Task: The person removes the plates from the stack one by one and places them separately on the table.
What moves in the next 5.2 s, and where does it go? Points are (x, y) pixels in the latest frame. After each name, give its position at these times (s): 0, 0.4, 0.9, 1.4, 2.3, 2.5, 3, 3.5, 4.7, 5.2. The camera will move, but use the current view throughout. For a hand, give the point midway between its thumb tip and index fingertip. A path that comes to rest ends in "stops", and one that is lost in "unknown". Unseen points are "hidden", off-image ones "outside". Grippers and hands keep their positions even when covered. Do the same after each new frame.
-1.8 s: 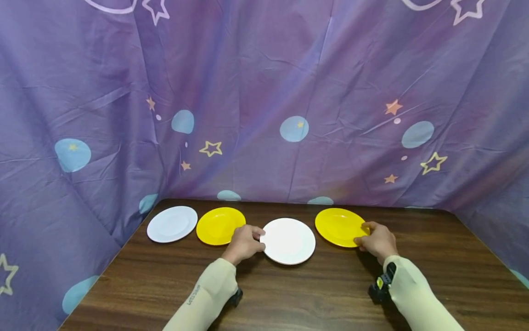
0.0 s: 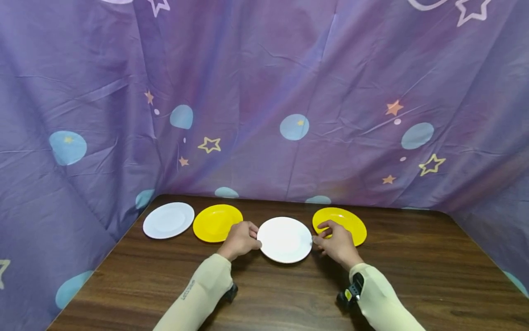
white plate: (284, 239) (284, 239) (286, 240) (290, 240) (294, 241) (295, 241) (303, 241) (309, 241) (327, 239) (341, 237)
right hand: (322, 232) (314, 238) (313, 239) (313, 239) (316, 240) (317, 240) (324, 239) (330, 239) (349, 238) (361, 237)

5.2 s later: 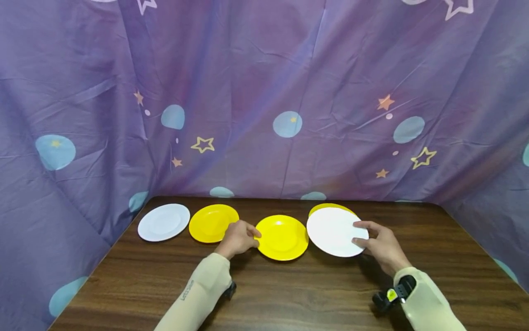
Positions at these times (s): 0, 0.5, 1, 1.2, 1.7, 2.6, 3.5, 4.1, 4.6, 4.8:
white plate: (337, 232) (345, 231) (357, 230) (360, 231) (374, 228) (391, 226) stops
right hand: (357, 231) (366, 230) (376, 231) (380, 232) (394, 232) (411, 233) (412, 233) (415, 233) (419, 228) (414, 225)

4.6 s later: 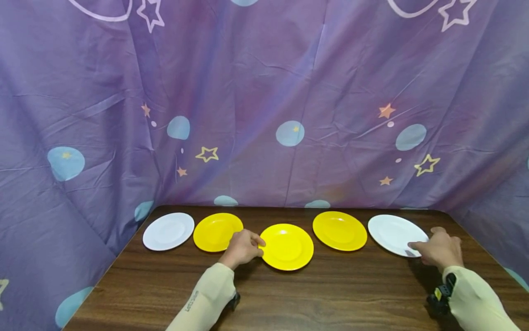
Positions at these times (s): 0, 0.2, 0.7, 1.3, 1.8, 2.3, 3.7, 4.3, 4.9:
yellow plate: (286, 246) (286, 246) (286, 246) (286, 246) (286, 246) (286, 246) (278, 248) (274, 249) (271, 253)
left hand: (272, 248) (272, 248) (272, 248) (271, 248) (269, 247) (269, 248) (269, 248) (266, 249) (262, 251)
right hand: (426, 236) (420, 233) (388, 228) (344, 240) (322, 249) (317, 245) (308, 249) (313, 246) (313, 247)

